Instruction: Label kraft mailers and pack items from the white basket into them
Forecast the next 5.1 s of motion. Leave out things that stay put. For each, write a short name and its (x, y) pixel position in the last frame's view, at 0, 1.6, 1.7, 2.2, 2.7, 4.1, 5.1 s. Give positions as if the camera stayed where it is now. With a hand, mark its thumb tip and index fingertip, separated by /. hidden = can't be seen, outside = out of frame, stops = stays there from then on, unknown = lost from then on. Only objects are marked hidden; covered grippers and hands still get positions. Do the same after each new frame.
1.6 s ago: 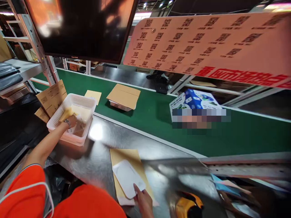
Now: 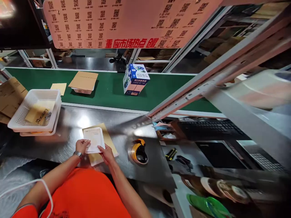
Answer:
flat white product packet: (94, 139) (97, 149) (97, 149) (97, 149) (97, 149) (97, 149) (99, 147)
small kraft envelope printed Beauty: (39, 115) (43, 114) (44, 114) (53, 110) (83, 128) (90, 139) (85, 136)
left hand: (89, 140)/(87, 142) (51, 113)/(48, 116) unknown
right hand: (97, 146)/(98, 143) (113, 149)/(118, 147) (113, 148)/(119, 146) (91, 132)/(90, 130) (93, 131)/(92, 133) (93, 137)/(95, 138) (95, 155)/(109, 143)

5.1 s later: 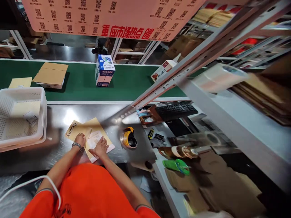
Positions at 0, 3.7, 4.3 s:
flat white product packet: (95, 142) (97, 144) (101, 146)
small kraft envelope printed Beauty: (80, 134) hidden (83, 139)
right hand: (91, 150)/(103, 136) (96, 156)/(102, 135) (104, 152)/(105, 142)

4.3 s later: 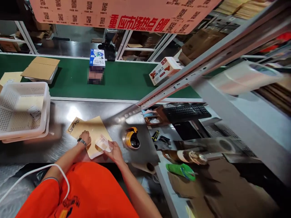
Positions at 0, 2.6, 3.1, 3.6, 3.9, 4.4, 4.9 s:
small kraft envelope printed Beauty: (85, 136) (94, 145) (95, 147) (101, 146) (114, 146) (114, 159) hidden
left hand: (89, 137)/(88, 134) (87, 137)/(84, 143) (90, 137)/(93, 139) (96, 137)/(97, 140) (111, 143)/(113, 138) (97, 143)/(99, 137) (101, 145)/(102, 139)
right hand: (105, 150)/(107, 141) (101, 139)/(103, 141) (97, 147)/(97, 135) (116, 144)/(114, 145) (121, 148)/(116, 147) (122, 160)/(120, 161) unknown

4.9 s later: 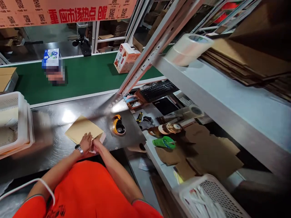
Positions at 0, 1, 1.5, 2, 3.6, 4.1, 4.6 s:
large kraft mailer: (85, 133) (79, 131) (79, 131) (79, 131) (86, 131) (83, 130) (83, 130)
white adhesive backing strip: (102, 139) (94, 150) hidden hidden hidden hidden hidden
white printed shipping label: hidden hidden hidden hidden hidden (13, 122) (72, 134)
left hand: (91, 142)/(92, 136) (81, 140)/(87, 137) (79, 141)/(84, 137) (88, 145)/(91, 138) unknown

